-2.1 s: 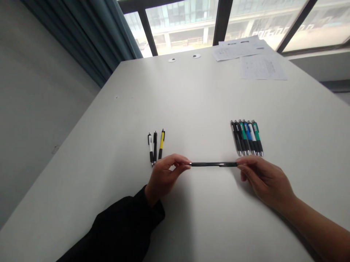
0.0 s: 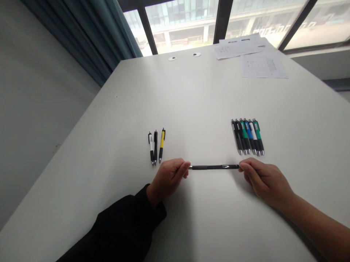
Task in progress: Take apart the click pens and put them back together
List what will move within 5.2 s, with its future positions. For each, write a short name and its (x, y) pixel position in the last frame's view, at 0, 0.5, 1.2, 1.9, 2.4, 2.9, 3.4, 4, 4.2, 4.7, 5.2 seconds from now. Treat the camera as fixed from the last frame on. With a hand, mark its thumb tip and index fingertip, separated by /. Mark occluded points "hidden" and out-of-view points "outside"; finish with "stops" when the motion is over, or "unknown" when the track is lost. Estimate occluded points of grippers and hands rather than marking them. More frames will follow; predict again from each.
black click pen: (214, 167) (212, 167) (203, 184) (211, 187) (212, 187) (210, 186) (210, 186) (209, 186) (208, 185) (207, 180) (206, 179)
silver pen tip cone: (190, 167) (188, 162) (223, 173) (224, 185) (224, 185) (226, 184) (223, 184) (223, 184) (223, 182) (226, 171) (225, 170)
left hand: (189, 162)/(185, 178) (186, 158)/(187, 169) (212, 189)/(214, 183) (214, 193)/(205, 191) (213, 192)/(209, 185) (212, 191)/(203, 190) (212, 191)/(203, 190) (211, 190)/(202, 190) (210, 189)/(204, 189) (209, 185)/(206, 178) (207, 184)/(207, 177)
right hand: (242, 164)/(241, 173) (237, 170)/(238, 178) (227, 188)/(227, 192) (227, 185)/(229, 197) (225, 187)/(226, 194) (222, 187)/(223, 184) (224, 188)/(222, 187) (223, 187)/(225, 189) (228, 186)/(228, 191) (230, 172)/(224, 171) (230, 180)/(222, 171)

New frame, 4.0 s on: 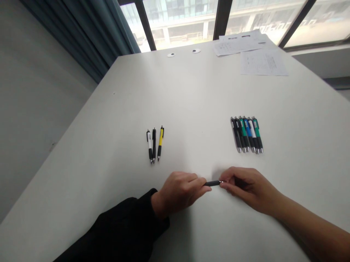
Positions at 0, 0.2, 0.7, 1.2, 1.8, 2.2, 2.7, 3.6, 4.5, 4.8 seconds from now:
black click pen: (208, 183) (207, 183) (206, 178) (205, 177) (190, 166) (195, 180) (192, 171) (191, 170) (203, 174) (203, 174)
silver pen tip cone: (221, 182) (222, 180) (225, 168) stops
thin ink refill: hidden hidden (220, 178) (220, 178) (231, 157) (215, 169) (208, 163) stops
small metal spring: hidden hidden hidden hidden hidden (228, 168) (235, 162) (227, 164) stops
left hand: (210, 188)/(201, 188) (209, 187)/(203, 187) (207, 183)/(205, 176) (206, 181)/(206, 175) (191, 166)/(190, 168) (198, 175)/(201, 172) (191, 166)/(192, 168) (192, 166)/(193, 166) (201, 178)/(200, 175) (202, 178)/(202, 174)
right hand: (222, 184)/(223, 187) (227, 184)/(227, 188) (229, 170)/(223, 169) (228, 178)/(221, 169) (248, 159)/(247, 162) (234, 170)/(232, 171) (240, 163)/(241, 167) (235, 164)/(230, 163) stops

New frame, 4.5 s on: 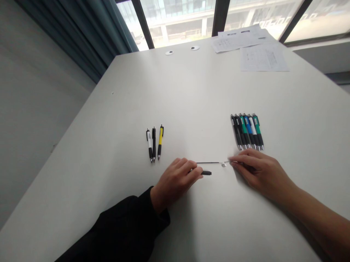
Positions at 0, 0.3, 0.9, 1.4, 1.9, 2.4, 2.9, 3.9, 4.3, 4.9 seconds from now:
black click pen: (203, 172) (203, 172) (198, 169) (191, 169) (192, 169) (183, 149) (187, 166) (199, 179) (203, 180) (209, 180)
thin ink refill: (208, 162) (208, 162) (208, 162) (208, 162) (208, 162) (206, 166) (229, 150) (222, 178) (224, 175) (227, 172)
left hand: (201, 176)/(201, 173) (202, 176)/(202, 172) (194, 166)/(196, 162) (149, 141)/(156, 147) (194, 174)/(190, 169) (181, 154)/(184, 153) (189, 168)/(190, 172) (200, 184)/(199, 186) (202, 187)/(204, 187) (209, 187)/(209, 185)
right hand: (235, 163)/(228, 161) (235, 163)/(228, 161) (236, 163)/(228, 160) (246, 152)/(244, 152) (231, 171)/(227, 162) (218, 169)/(214, 167) (242, 159)/(235, 156) (232, 179)/(224, 173) (231, 177)/(227, 173) (232, 171)/(232, 178)

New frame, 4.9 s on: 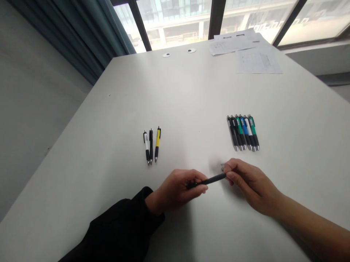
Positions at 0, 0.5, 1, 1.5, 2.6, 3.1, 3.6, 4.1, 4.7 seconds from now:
black click pen: (207, 181) (205, 178) (202, 175) (202, 175) (204, 177) stops
small metal spring: (224, 164) (225, 163) (227, 165) (227, 167) (226, 171) (226, 175) hidden hidden (224, 173)
left hand: (206, 189)/(206, 187) (206, 184)/(206, 185) (201, 180)/(202, 178) (201, 181)/(202, 178) (202, 183)/(204, 180) stops
right hand: (229, 172)/(229, 179) (229, 164)/(223, 161) (234, 170)/(229, 167) (236, 172)/(229, 169) (233, 174)/(227, 172) (224, 181)/(221, 173) (230, 178)/(226, 179) (229, 178)/(223, 178) (226, 170)/(221, 168)

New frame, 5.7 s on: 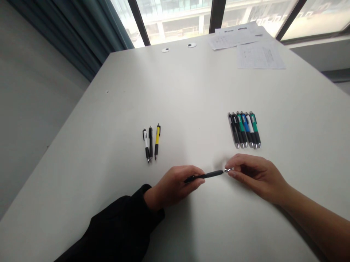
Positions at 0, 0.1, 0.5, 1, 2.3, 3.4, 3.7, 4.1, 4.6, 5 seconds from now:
black click pen: (204, 176) (204, 176) (205, 177) (207, 179) (219, 176) (207, 163) (219, 146) (229, 131) stops
silver pen tip cone: (229, 170) (229, 170) (224, 172) (226, 177) (226, 206) (215, 184) (220, 173) (226, 160) (233, 146) (233, 146)
left hand: (203, 181)/(205, 179) (203, 182)/(205, 179) (203, 183)/(205, 180) (204, 185)/(205, 182) (217, 180)/(215, 140) (208, 159)/(199, 137) (204, 155)/(191, 134) (205, 156)/(199, 141) (190, 150)/(189, 143) (162, 140)/(157, 140)
right hand: (231, 172)/(227, 171) (230, 173)/(226, 171) (226, 174)/(225, 178) (225, 178)/(229, 183) (222, 186)/(219, 186) (214, 189)/(221, 196) (226, 164)/(231, 170) (230, 151)/(236, 159) (227, 154)/(240, 164) (227, 160)/(241, 169)

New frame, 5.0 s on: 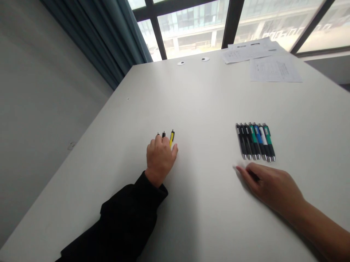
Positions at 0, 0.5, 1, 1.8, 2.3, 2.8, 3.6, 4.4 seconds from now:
yellow click pen: (171, 143) (219, 176) (222, 161) (225, 161) (226, 164) (227, 161) stops
left hand: (174, 145)/(169, 145) (219, 182)/(216, 182) (208, 165)/(205, 158) (202, 154)/(205, 166) (202, 155)/(203, 175) (203, 155)/(205, 168) (204, 160)/(203, 157) (203, 157)/(202, 162)
right hand: (238, 170)/(253, 182) (242, 176)/(236, 170) (246, 164)/(244, 162) (249, 161)/(247, 168) (250, 160)/(253, 178) (252, 160)/(253, 177) (247, 163)/(247, 163) (249, 160)/(252, 170)

